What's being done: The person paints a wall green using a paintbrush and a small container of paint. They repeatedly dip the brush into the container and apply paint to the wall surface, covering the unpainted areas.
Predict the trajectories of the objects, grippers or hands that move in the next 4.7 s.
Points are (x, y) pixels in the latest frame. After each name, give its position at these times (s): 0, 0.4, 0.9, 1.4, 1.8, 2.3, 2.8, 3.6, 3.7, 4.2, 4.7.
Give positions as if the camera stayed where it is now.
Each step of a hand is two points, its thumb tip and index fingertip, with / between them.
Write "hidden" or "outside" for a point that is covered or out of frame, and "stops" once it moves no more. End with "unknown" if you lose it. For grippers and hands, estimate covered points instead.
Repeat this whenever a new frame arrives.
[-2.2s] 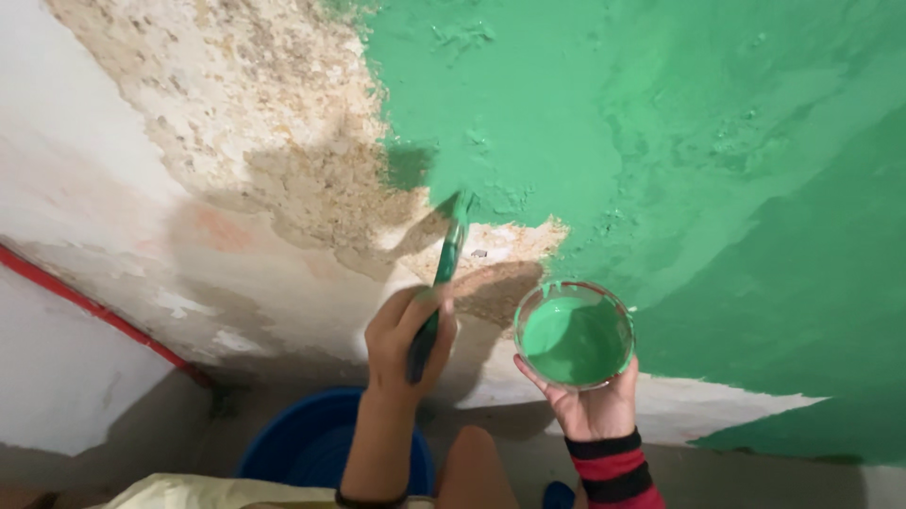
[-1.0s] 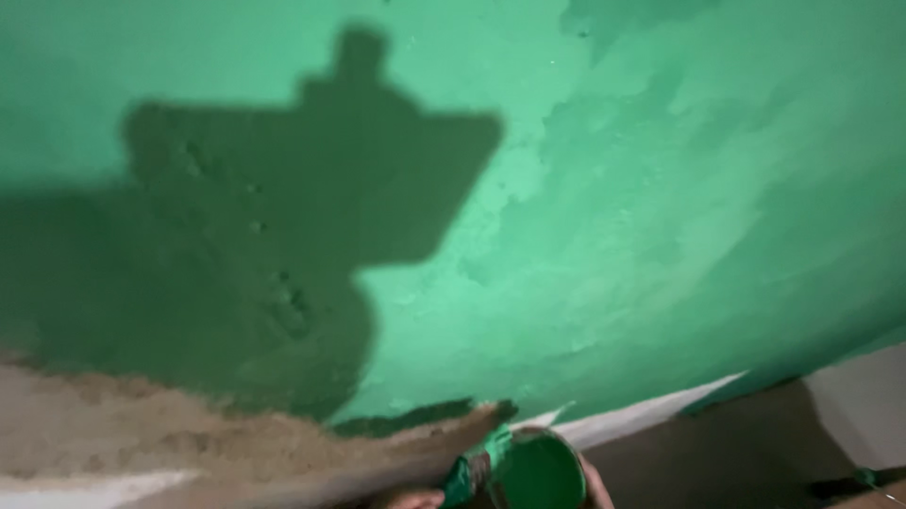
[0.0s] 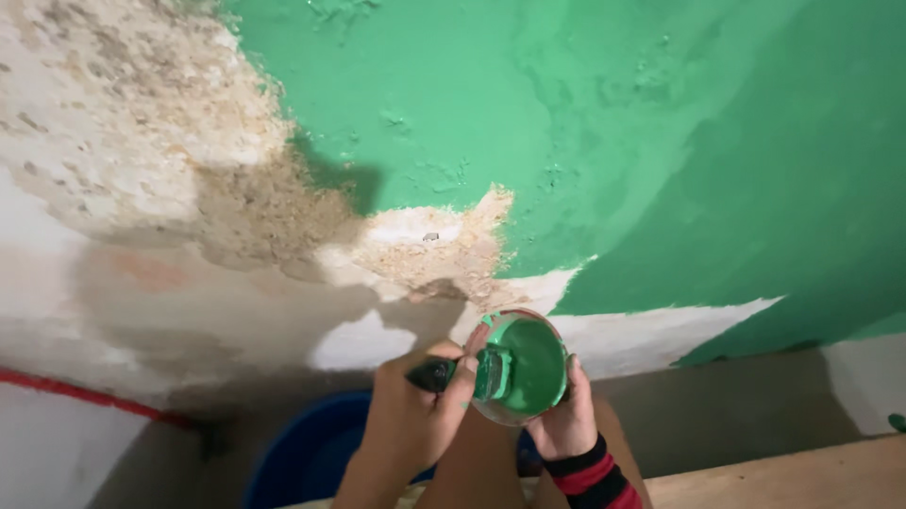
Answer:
green-handled paintbrush: (464, 373) (423, 368) (452, 332) (479, 326) (470, 333) (481, 346) (488, 344) (444, 345) (445, 342) (445, 330) (418, 341)
small round paint container: (517, 366) (502, 335) (542, 350) (557, 350) (558, 351) (570, 354) (580, 354) (560, 355) (556, 355) stops
left hand: (468, 365)/(462, 368) (393, 383)/(404, 374) (466, 353)/(464, 339) (478, 352)/(477, 340) (475, 365)/(474, 355) (493, 361)/(492, 351) (496, 360)/(493, 354) (455, 362)/(453, 351) (455, 361)/(452, 350) (459, 356)/(456, 346) (437, 350)/(432, 345)
right hand: (577, 353)/(528, 328) (554, 324)/(496, 300) (593, 347)/(546, 320) (608, 348)/(560, 320) (608, 345)/(561, 320) (617, 349)/(572, 323) (625, 350)/(579, 323) (605, 349)/(558, 323) (602, 349)/(555, 323) stops

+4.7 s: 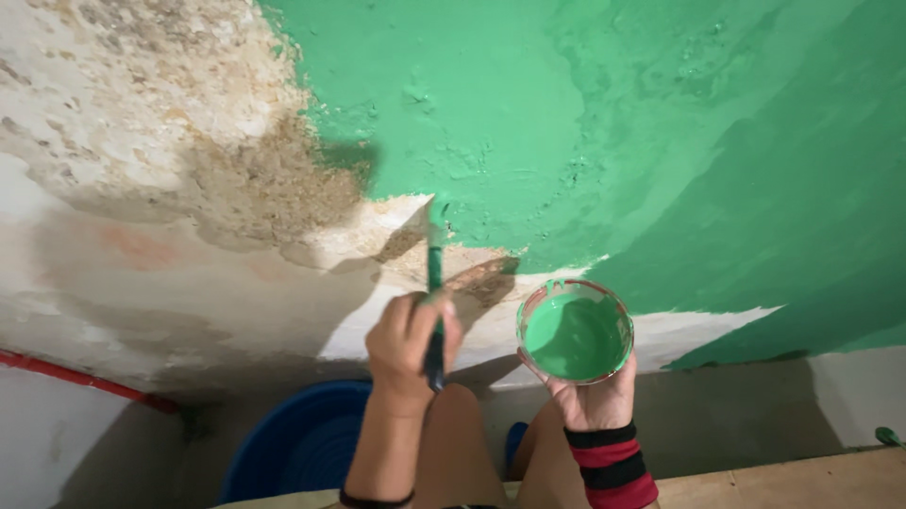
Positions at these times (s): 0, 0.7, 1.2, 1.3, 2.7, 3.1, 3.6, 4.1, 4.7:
green-handled paintbrush: (435, 284) (450, 287) (414, 283) (443, 285) (434, 293) (420, 283) (406, 299) (432, 292) (431, 292)
left hand: (454, 299)/(451, 291) (465, 308)/(463, 295) (436, 306)/(432, 294) (445, 310)/(443, 299) (445, 315)/(443, 304) (424, 299)/(423, 290) (415, 316)/(414, 304) (432, 312)/(431, 299) (427, 308)/(428, 298)

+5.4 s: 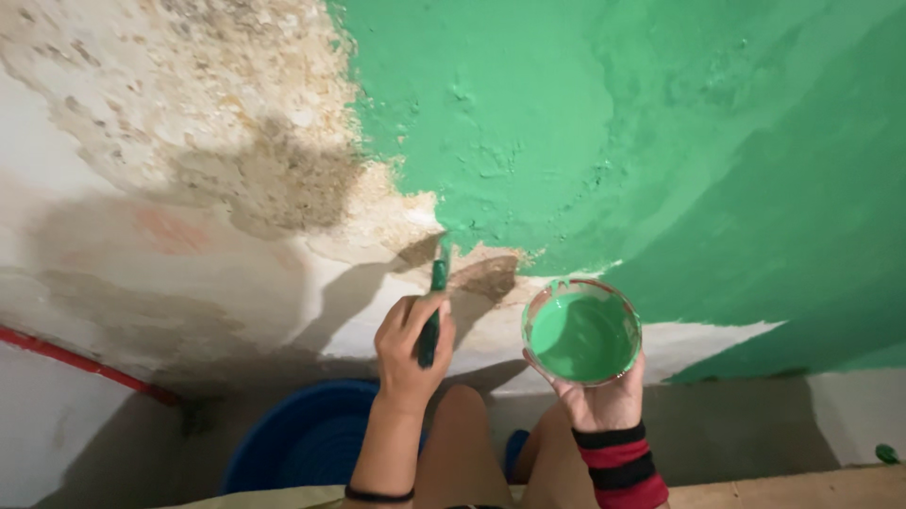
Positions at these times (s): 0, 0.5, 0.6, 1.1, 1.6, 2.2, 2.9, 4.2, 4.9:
green-handled paintbrush: (437, 290) (432, 288) (428, 274) (424, 289) (423, 287) (395, 281) (400, 273) (527, 372) (510, 307)
small round paint container: (582, 332) (587, 337) (583, 336) (581, 342) (587, 345) (601, 349) (586, 357) (555, 367) (580, 332)
left hand: (448, 309)/(447, 296) (442, 307)/(444, 288) (436, 308)/(438, 290) (425, 305)/(425, 289) (425, 306)/(427, 285) (404, 296)/(407, 280) (399, 302)/(404, 288) (522, 372)/(521, 365) (511, 330)/(522, 316)
right hand: (638, 330)/(586, 296) (640, 333)/(587, 298) (638, 334)/(586, 300) (636, 339)/(583, 303) (645, 346)/(594, 308) (659, 358)/(607, 315) (643, 361)/(590, 322) (609, 361)/(557, 332) (641, 345)/(586, 308)

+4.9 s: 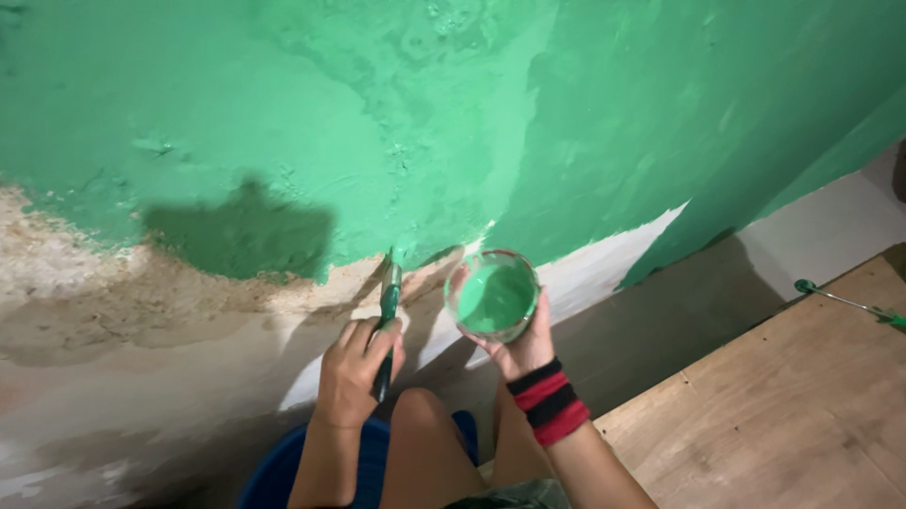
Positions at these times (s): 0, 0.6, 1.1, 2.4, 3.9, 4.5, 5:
green-handled paintbrush: (388, 314) (384, 325) (386, 314) (375, 305) (455, 351) (462, 305) (478, 295)
small round paint container: (493, 296) (524, 312) (521, 313) (517, 313) (510, 337) (524, 303) (572, 335)
left hand: (400, 335)/(401, 318) (397, 344)/(395, 333) (398, 339)/(394, 330) (370, 322)/(373, 314) (459, 351)/(459, 348) (453, 322)/(458, 315) (487, 311)/(488, 302)
right hand: (548, 285)/(492, 269) (578, 302)/(526, 283) (574, 303)/(521, 285) (565, 296)/(513, 282) (559, 316)/(506, 303) (577, 298)/(526, 280) (628, 332)/(576, 314)

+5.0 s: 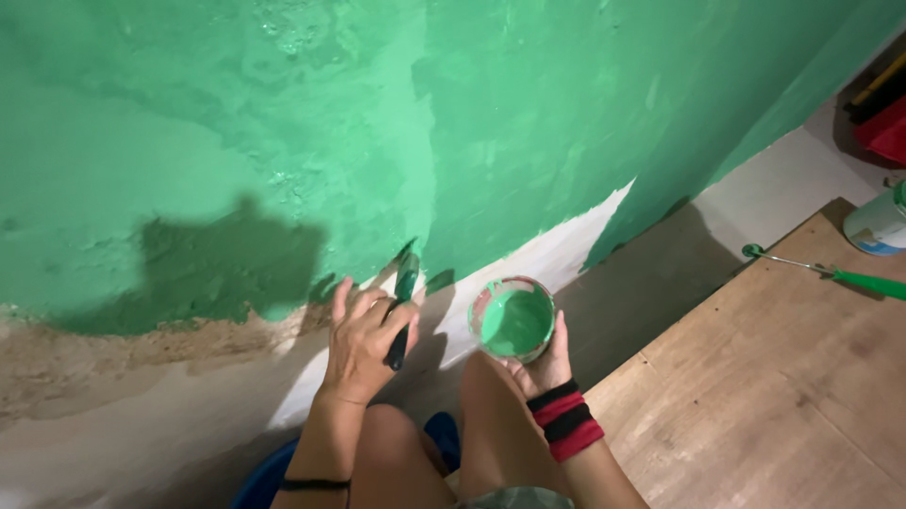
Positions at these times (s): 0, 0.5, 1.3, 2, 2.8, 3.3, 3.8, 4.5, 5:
green-handled paintbrush: (402, 300) (388, 310) (381, 286) (371, 358) (355, 341) (366, 352) (361, 354) (392, 331) (402, 327)
small round paint container: (512, 320) (512, 316) (505, 320) (480, 327) (448, 315) (502, 321) (495, 319) (502, 328) (502, 327)
left hand: (414, 314)/(412, 306) (399, 323)/(395, 322) (391, 318)/(388, 305) (349, 364)/(362, 357) (345, 363)/(352, 353) (383, 366)/(379, 357) (375, 368)/(369, 359) (392, 355)/(404, 342) (400, 354)/(416, 333)
right hand: (564, 309)/(515, 298) (563, 304)/(513, 292) (556, 305)/(506, 292) (529, 305)/(479, 297) (493, 295)/(445, 290) (546, 305)/(500, 298) (535, 299)/(489, 290) (547, 309)/(499, 299) (548, 310)/(499, 300)

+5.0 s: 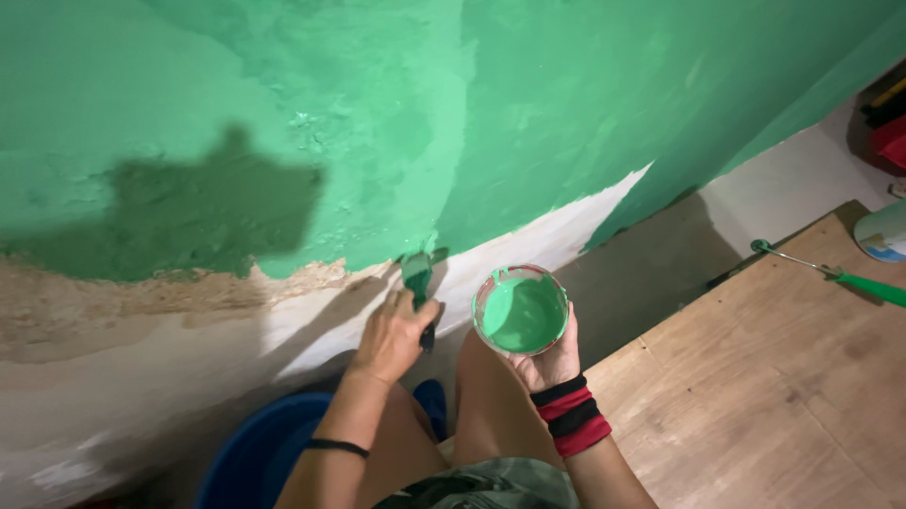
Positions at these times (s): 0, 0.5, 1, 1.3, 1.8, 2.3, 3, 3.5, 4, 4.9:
green-handled paintbrush: (420, 296) (427, 293) (428, 288) (419, 289) (417, 289) (419, 289) (395, 290) (412, 294) (393, 292) (409, 292)
small round paint container: (521, 310) (528, 309) (529, 308) (526, 307) (525, 304) (530, 299) (519, 296) (519, 295) (524, 295) (527, 290)
left hand: (415, 323)/(434, 304) (421, 340)/(439, 313) (418, 328)/(440, 312) (419, 327)/(434, 303) (422, 336)/(434, 309) (426, 329)/(435, 304) (410, 315)/(409, 305) (419, 337)/(420, 306) (406, 327)/(407, 305) (411, 330)/(426, 307)
right hand: (572, 299)/(521, 282) (580, 299)/(528, 281) (580, 296)/(530, 277) (577, 295)/(526, 276) (576, 291)/(524, 272) (577, 285)/(525, 267) (565, 279)/(515, 265) (564, 278)/(513, 265) (567, 275)/(516, 262) (570, 276)/(522, 261)

